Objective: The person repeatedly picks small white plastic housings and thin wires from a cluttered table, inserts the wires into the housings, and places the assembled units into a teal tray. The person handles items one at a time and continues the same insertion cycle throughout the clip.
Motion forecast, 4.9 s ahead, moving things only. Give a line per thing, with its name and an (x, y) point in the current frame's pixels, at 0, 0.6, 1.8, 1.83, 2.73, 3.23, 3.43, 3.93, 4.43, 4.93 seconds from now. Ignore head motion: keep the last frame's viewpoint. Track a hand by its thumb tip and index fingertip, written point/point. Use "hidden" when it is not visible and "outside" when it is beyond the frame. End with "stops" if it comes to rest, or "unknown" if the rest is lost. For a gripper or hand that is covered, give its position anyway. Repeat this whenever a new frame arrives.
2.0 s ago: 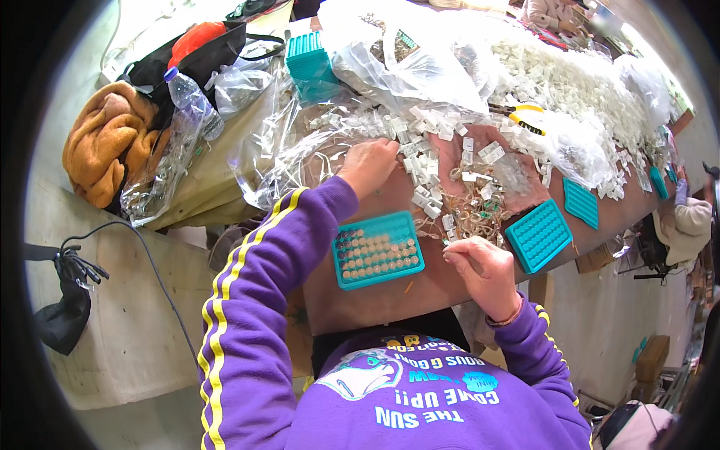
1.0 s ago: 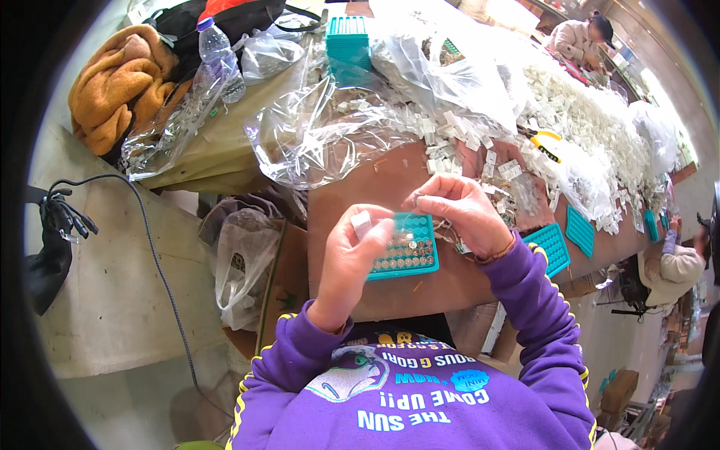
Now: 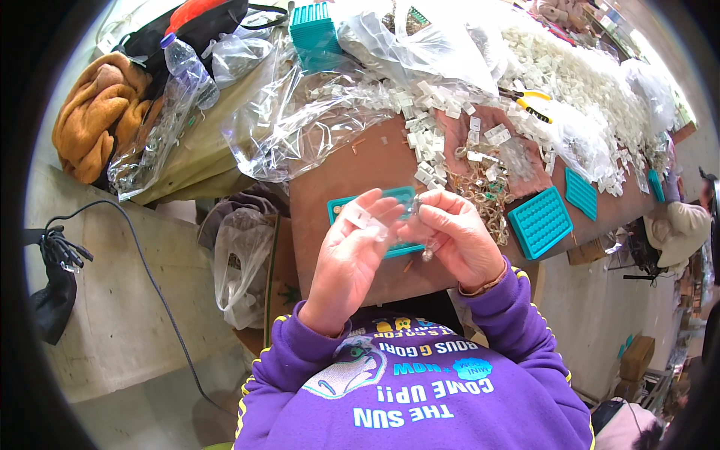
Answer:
white hinged plastic housing: (364, 220) (386, 203) (409, 227) (404, 222) (385, 217) (389, 219) (388, 219) (385, 220) (390, 222) (392, 222)
coiled LED wire with small circuit board: (428, 252) (436, 252) (422, 293) (425, 291) (412, 269) (405, 273) (406, 275) (406, 273) (425, 278) (413, 256)
left hand: (371, 221)/(377, 197) (390, 226)/(379, 210) (411, 254)/(400, 239) (407, 249)/(396, 236) (394, 237)/(380, 230) (399, 239)/(384, 234) stops
right hand: (428, 208)/(415, 204) (422, 216)/(413, 212) (414, 250)/(418, 254) (415, 247)/(418, 252) (417, 261)/(415, 252) (409, 246)/(408, 246) (406, 249)/(408, 246) (407, 246)/(404, 247) (417, 258)/(413, 256) (418, 247)/(418, 243)

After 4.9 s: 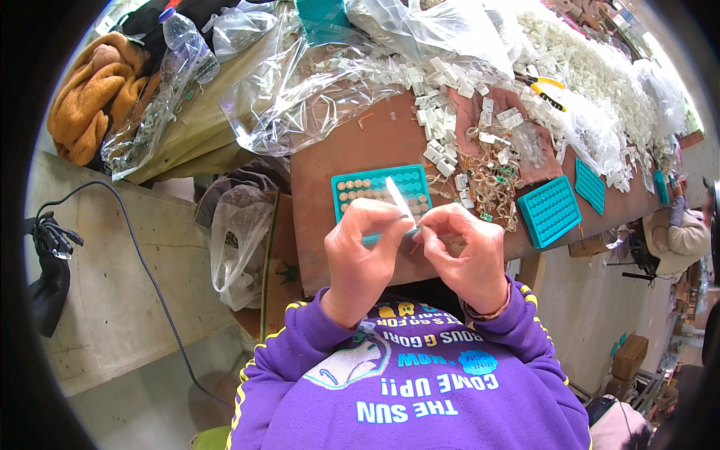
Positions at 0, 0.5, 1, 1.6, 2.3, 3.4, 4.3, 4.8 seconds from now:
white hinged plastic housing: (401, 201) (385, 197) (340, 195) (339, 191) (368, 196) (317, 193) (373, 193) (365, 193)
coiled LED wire with small circuit board: (421, 238) (399, 251) (357, 257) (351, 254) (366, 256) (339, 261) (365, 254) (374, 258)
left hand: (404, 222)/(391, 215) (365, 205)/(377, 205) (326, 207)/(332, 202) (324, 205)/(334, 195) (358, 211)/(362, 204) (302, 205)/(313, 196) (365, 206)/(367, 202) (356, 206)/(363, 198)
right hand: (426, 229)/(427, 225) (411, 229)/(414, 216) (409, 195)/(403, 182) (396, 190)/(394, 185) (385, 211)/(375, 202) (378, 181)/(374, 174) (390, 203)/(384, 194) (398, 220)/(374, 197)

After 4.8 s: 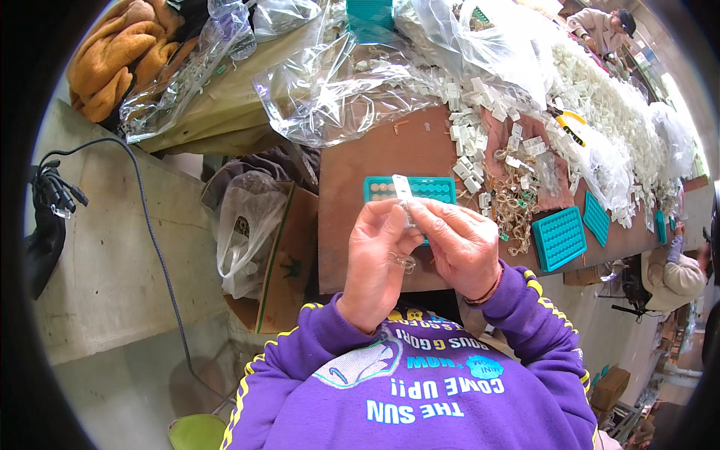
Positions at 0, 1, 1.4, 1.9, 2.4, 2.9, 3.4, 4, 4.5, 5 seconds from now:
white hinged plastic housing: (404, 198) (444, 214) (433, 221) (445, 232) (418, 146) (379, 136) (379, 139) (403, 145) (421, 154) (430, 159)
coiled LED wire with small circuit board: (404, 262) (423, 266) (424, 270) (425, 273) (422, 203) (403, 172) (392, 178) (404, 192) (413, 201) (418, 205)
left hand: (394, 209)/(400, 202) (430, 217)/(440, 208) (414, 203)/(434, 197) (427, 222)/(443, 213) (394, 152)/(402, 138) (369, 145)/(367, 129) (366, 145)/(366, 132) (382, 143)/(391, 133) (401, 148)/(415, 141) (411, 153)/(425, 145)
right hand: (430, 228)/(414, 203) (449, 211)/(448, 197) (437, 235)/(435, 208) (449, 250)/(456, 218) (525, 175)/(523, 162) (502, 154)/(500, 152) (429, 126)/(429, 124) (439, 126)/(431, 122) (444, 157)/(439, 148) (456, 159)/(454, 155)

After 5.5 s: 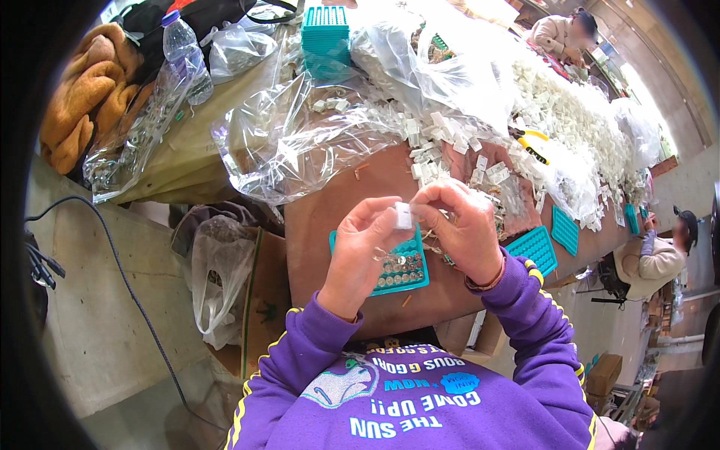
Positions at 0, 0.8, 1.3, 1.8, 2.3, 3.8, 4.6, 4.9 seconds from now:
white hinged plastic housing: (403, 216) (406, 223) (420, 232) hidden hidden hidden hidden hidden
coiled LED wire with small circuit board: (385, 256) (382, 259) (395, 268) hidden hidden hidden hidden hidden
white hinged plastic housing: hidden hidden hidden hidden hidden (378, 248) (357, 268) (378, 257)
coiled LED wire with small circuit board: hidden hidden hidden hidden hidden (451, 232) (416, 258) (450, 291)
left hand: (385, 211)/(395, 199) (391, 214)/(399, 206) (410, 223)/(419, 214) (364, 179)/(379, 160) (409, 171)/(418, 162) (411, 262)/(402, 211) (391, 263)/(390, 242) (391, 269)/(395, 242)
right hand: (421, 208)/(420, 202) (422, 216)/(421, 214) (433, 229)/(433, 228) (463, 259)/(467, 252) (474, 275)/(476, 270) (471, 225)/(462, 223) (418, 267)/(422, 255) (432, 264)/(419, 261)

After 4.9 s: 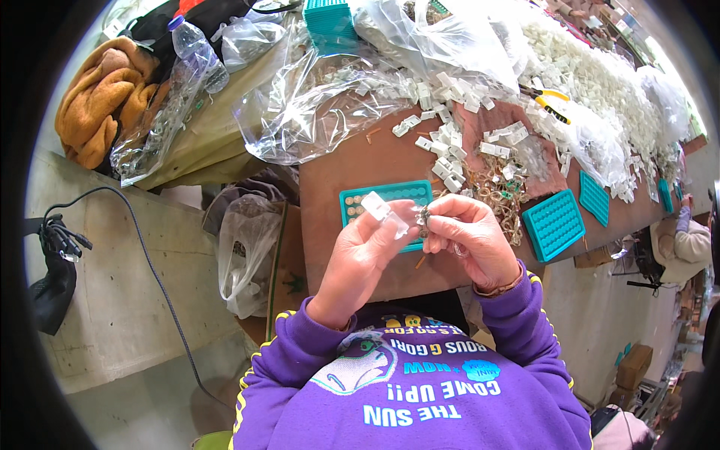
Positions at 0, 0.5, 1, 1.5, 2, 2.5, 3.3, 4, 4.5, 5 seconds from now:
white hinged plastic housing: (384, 214) (395, 214) (417, 240) (397, 227) (390, 225) (387, 226) (395, 226) (369, 210) (369, 210) (387, 214)
coiled LED wire with small circuit board: (457, 247) (446, 266) (438, 306) (416, 258) (416, 255) (427, 260) (418, 254) (393, 255) (393, 259) (393, 267)
left hand: (395, 224)/(402, 199) (404, 241)/(389, 224) (418, 272)/(409, 259) (404, 249)/(391, 242) (399, 246)/(385, 237) (400, 243)/(384, 238) (401, 245)/(387, 241) (351, 216)/(360, 213) (354, 219)/(362, 213) (372, 223)/(379, 217)
right hand: (435, 218)/(423, 215) (415, 236)/(408, 233) (423, 259)/(432, 260) (419, 258)/(419, 251) (418, 252)/(420, 247) (425, 265)/(428, 261) (426, 251)/(427, 250) (452, 212)/(450, 199) (435, 207)/(436, 200) (427, 210)/(424, 203)

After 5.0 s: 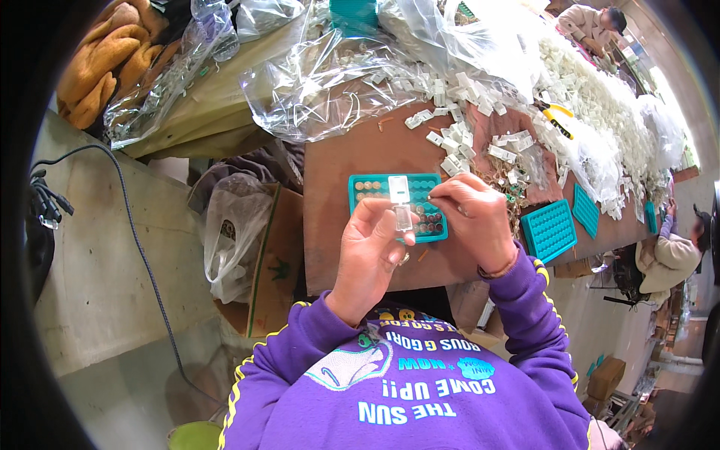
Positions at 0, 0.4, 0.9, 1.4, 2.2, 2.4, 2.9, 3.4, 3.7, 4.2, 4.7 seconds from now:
white hinged plastic housing: (401, 202) (412, 205) (417, 209) (395, 202) (412, 211) (413, 210) (430, 213) (425, 226) (433, 227) (423, 187) (397, 149)
coiled LED wire with small circuit board: (402, 258) (412, 259) (414, 266) (403, 260) (411, 268) (415, 267) (422, 271) (428, 258) (430, 266) (434, 234) (415, 188)
left hand: (385, 211)/(391, 205) (402, 218)/(402, 212) (402, 216)/(406, 214) (374, 205)/(386, 204) (402, 218)/(405, 216) (401, 216)/(405, 213) (408, 215)/(423, 205) (404, 210)/(431, 202) (409, 217)/(433, 208) (401, 185)/(412, 172) (381, 155)/(385, 137)
right hand: (437, 204)/(435, 197) (427, 223)/(422, 213) (429, 221)/(422, 206) (436, 204)/(432, 177) (425, 220)/(423, 184) (429, 223)/(422, 195) (438, 203)/(429, 180) (426, 235)/(427, 206) (432, 235)/(435, 210) (508, 179)/(513, 161) (481, 156)/(483, 152)

